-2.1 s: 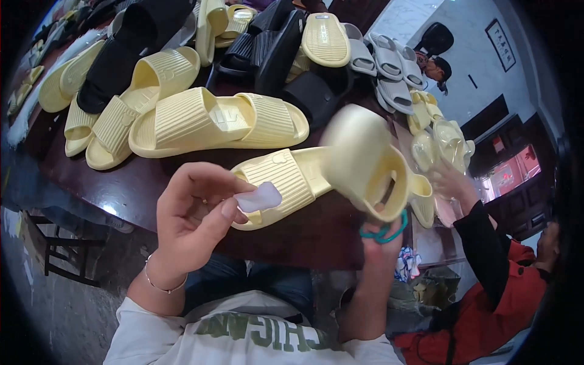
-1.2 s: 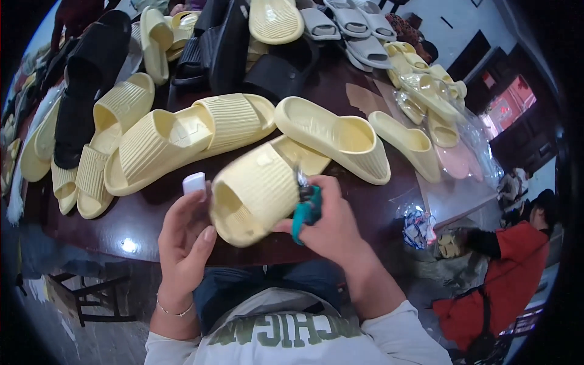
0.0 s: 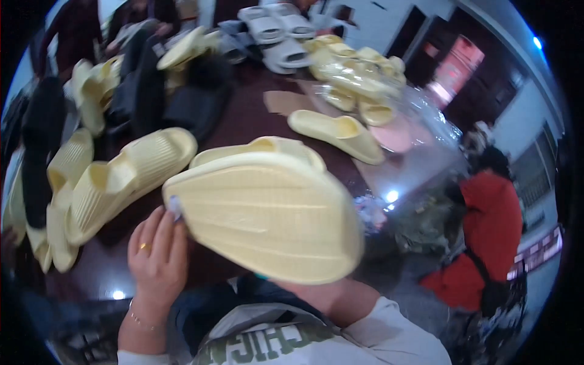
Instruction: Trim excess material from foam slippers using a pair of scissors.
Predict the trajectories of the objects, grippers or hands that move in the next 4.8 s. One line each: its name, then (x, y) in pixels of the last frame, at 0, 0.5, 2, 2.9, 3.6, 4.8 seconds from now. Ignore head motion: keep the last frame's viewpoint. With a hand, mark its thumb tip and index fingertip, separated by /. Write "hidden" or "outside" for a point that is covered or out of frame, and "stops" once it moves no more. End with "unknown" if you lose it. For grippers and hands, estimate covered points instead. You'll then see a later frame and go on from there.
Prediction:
teal-handled scissors: (262, 276) (299, 172) (270, 189) (338, 220) (345, 210) (294, 208)
yellow foam slipper: (265, 146) (265, 146) (265, 146) (250, 160) (222, 143) (214, 105)
yellow foam slipper: (266, 217) (273, 222) (245, 181) (392, 180) (303, 235) (108, 246)
small blue-edged sticker: (174, 207) (115, 233) (356, 213) hidden hidden hidden
left hand: (180, 233)/(177, 223) (110, 246)/(108, 243) (341, 239)/(347, 226) (247, 171)/(243, 135) (213, 185)/(209, 174) (145, 257)/(119, 201)
right hand: (296, 200)/(251, 194) (296, 196)/(259, 191) (262, 169)/(246, 184) (391, 198)/(373, 166) (319, 213)/(325, 202) (262, 209)/(277, 178)

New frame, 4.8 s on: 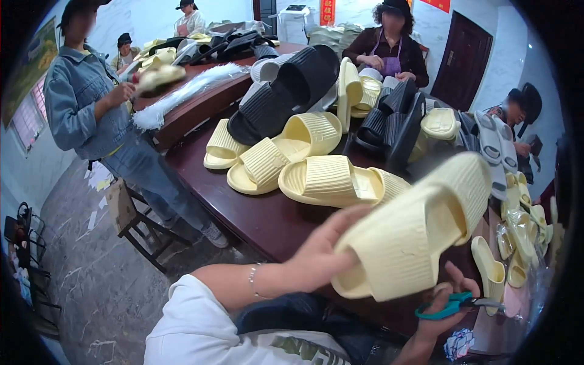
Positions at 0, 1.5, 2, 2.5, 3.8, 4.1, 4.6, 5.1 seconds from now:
teal-handled scissors: (456, 303) (413, 288) (413, 253) (406, 227) (446, 284) (449, 284) (442, 298) (430, 307)
yellow foam slipper: (383, 187) (383, 187) (383, 187) (380, 205) (398, 244) (388, 247) (385, 253) (382, 256)
yellow foam slipper: (324, 181) (324, 181) (324, 181) (321, 180) (395, 186) (379, 188) (376, 192) (372, 192)
small blue-edged sticker: hidden hidden hidden hidden (364, 208) (347, 220) (349, 223) (341, 228)
left hand: (359, 260)/(367, 207) (231, 316)/(210, 287) (243, 346)/(209, 322) (218, 348)/(175, 328) outside outside/(258, 364) (350, 224)/(353, 217) (343, 233)/(342, 225)
right hand: (443, 290)/(462, 278) (397, 289)/(423, 266) (396, 257)/(418, 237) (392, 230)/(413, 216) (421, 285)/(438, 270) (429, 285)/(442, 273) (416, 304)/(434, 287) (401, 314)/(417, 297)

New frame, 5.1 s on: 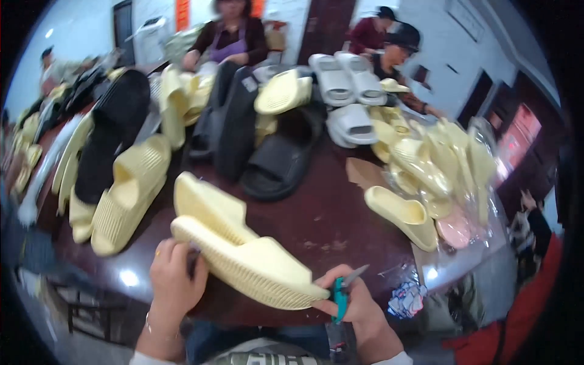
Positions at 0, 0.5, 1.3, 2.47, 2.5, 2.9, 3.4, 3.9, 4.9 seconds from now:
teal-handled scissors: (341, 290) (351, 285) (355, 283) (339, 259) (337, 258) (361, 263) (391, 273) (376, 274) (362, 276)
yellow foam slipper: (251, 266) (249, 262) (252, 261) (272, 252) (269, 253) (292, 264) (289, 290) (278, 290) (279, 288)
yellow foam slipper: (210, 205) (205, 204) (204, 207) (245, 201) (240, 201) (217, 204) (203, 239) (208, 215) (209, 219)
small blue-edged sticker: (193, 255) (201, 244) (196, 246) (407, 296) (403, 296) hidden hidden hidden hidden
small blue-edged sticker: hidden hidden hidden hidden hidden hidden (244, 251) (258, 235) (243, 238)
left hand: (198, 259)/(191, 254) (198, 256)/(194, 251) (195, 255)/(190, 253) (393, 320)/(405, 308) (390, 321)/(401, 309) (281, 261)/(298, 245) (161, 219)/(171, 198) (251, 237)/(254, 226) (242, 231)/(240, 226)
right hand: (311, 310)/(319, 287) (323, 302)/(339, 275) (326, 297)/(346, 269) (317, 264)/(330, 248) (316, 264)/(330, 248) (333, 273)/(346, 252) (366, 280)/(381, 260) (356, 283)/(367, 261) (341, 286)/(352, 266)

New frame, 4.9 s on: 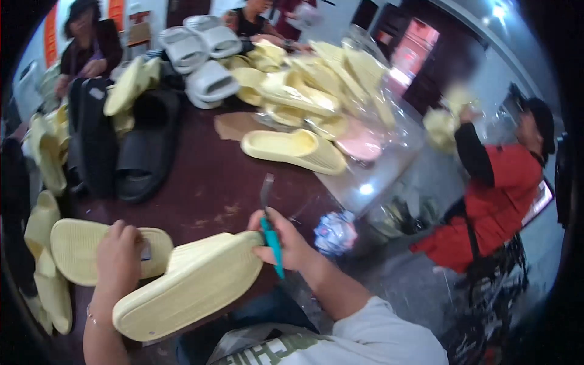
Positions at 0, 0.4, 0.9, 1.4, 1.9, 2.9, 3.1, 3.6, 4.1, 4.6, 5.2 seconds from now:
teal-handled scissors: (270, 233) (265, 233) (255, 234) (239, 233) (257, 232) (292, 229) (291, 229) (288, 222) (264, 206) (265, 212) (261, 215)
yellow foam slipper: (187, 287) (193, 283) (213, 288) (175, 253) (183, 247) (196, 259) (193, 256) (203, 262) (184, 252) (180, 245) (24, 145)
yellow foam slipper: (105, 251) (110, 245) (104, 271) (104, 271) (104, 271) (117, 243) (120, 240) (112, 264) (117, 251) (120, 244) hidden
small blue-edged sticker: (144, 251) (137, 258) (245, 322) (348, 277) (351, 219) hidden hidden hidden hidden hidden hidden
left hand: (139, 245)/(134, 241) (136, 256)/(131, 250) (225, 345)/(228, 314) (341, 276)/(337, 265) (336, 240)/(338, 221) (76, 238)/(62, 219) (76, 255)/(66, 240) (65, 275)/(55, 264) (87, 274)/(77, 257) (130, 295)/(97, 253) unknown
right hand: (254, 252)/(253, 228) (251, 253)/(250, 228) (248, 252)/(246, 224) (237, 262)/(239, 224) (244, 244)/(253, 215) (270, 241)/(280, 217) (269, 238)/(278, 215) (264, 233)/(275, 207) (245, 220)/(252, 196) (247, 216)/(253, 187) (237, 220)/(248, 199)

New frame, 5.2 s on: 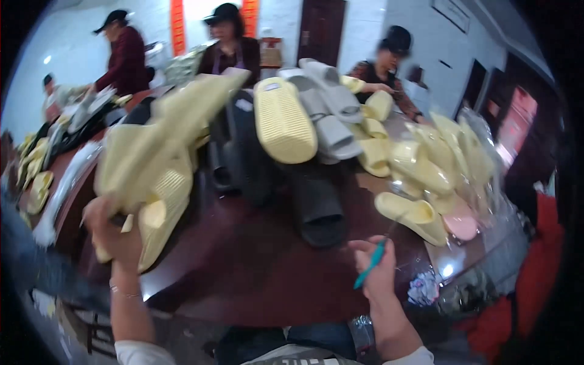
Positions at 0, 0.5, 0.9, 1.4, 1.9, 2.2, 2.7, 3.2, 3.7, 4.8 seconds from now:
teal-handled scissors: (376, 255) (367, 257) (366, 246) (367, 162) (356, 158) (349, 162) (349, 205) (343, 230) (346, 248) (357, 256)
yellow foam slipper: (187, 114) (96, 170) (94, 189) stops
yellow foam slipper: (132, 169) (83, 178) (79, 203) stops
nested pair of black slippers: (241, 146) (241, 146) (241, 146) (242, 144) (240, 143) (240, 149) (193, 183) (206, 170) stops
black foam slipper: (317, 203) (317, 203) (317, 203) (317, 203) (317, 203) (317, 203) (317, 203) (278, 243) (274, 250) (274, 250)
nested pair of gray slippers: (335, 139) (335, 139) (335, 139) (337, 139) (338, 140) (334, 139) (317, 168) (332, 196) stops
left hand: (135, 206)/(108, 195) (89, 199)/(80, 183) (197, 184)/(188, 149) (245, 169)/(221, 144) (244, 173)/(222, 140) (241, 179)/(223, 142) (189, 223)/(168, 180) (292, 316)/(307, 294) (322, 309)/(344, 287) (353, 301)/(381, 270)
right hand: (356, 254)/(370, 240) (345, 262)/(360, 245) (348, 244)/(363, 231) (355, 152)/(366, 158) (343, 151)/(348, 149) (334, 158)/(339, 150) (327, 202)/(333, 187) (330, 240)/(343, 215) (334, 262)/(347, 231) (354, 273)/(355, 240)

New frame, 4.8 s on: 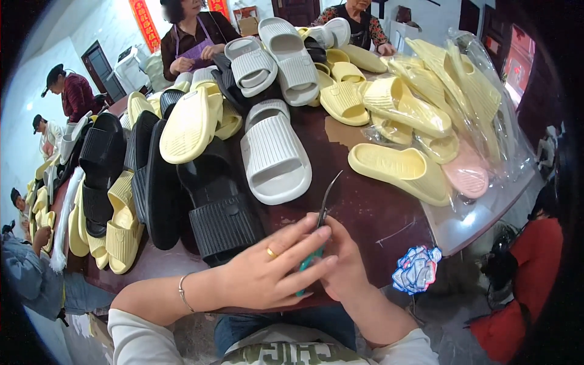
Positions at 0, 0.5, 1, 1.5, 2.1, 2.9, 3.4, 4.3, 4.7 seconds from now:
teal-handled scissors: (317, 233) (333, 231) (320, 241) (325, 233) (350, 230) (368, 239) (389, 239) (396, 249) (329, 271)
nested pair of gray slippers: (251, 66) (251, 66) (251, 63) (235, 113) (193, 229) (220, 315) (269, 273) (259, 243) (196, 284)
left hand: (309, 291)/(335, 257) (295, 168)/(306, 117) (260, 97)/(269, 74) (218, 165)/(242, 137) (152, 297)/(145, 300) (164, 337)/(148, 333) (123, 292)/(118, 286) (194, 335)/(193, 327) (234, 345)/(223, 296)
right hand: (309, 256)/(316, 212) (321, 247)/(337, 204) (316, 253)/(313, 219) (319, 242)/(316, 214) (340, 232)/(348, 207) (351, 244)/(364, 218) (364, 255)/(374, 224) (381, 245)/(389, 219) (308, 277)/(323, 246)

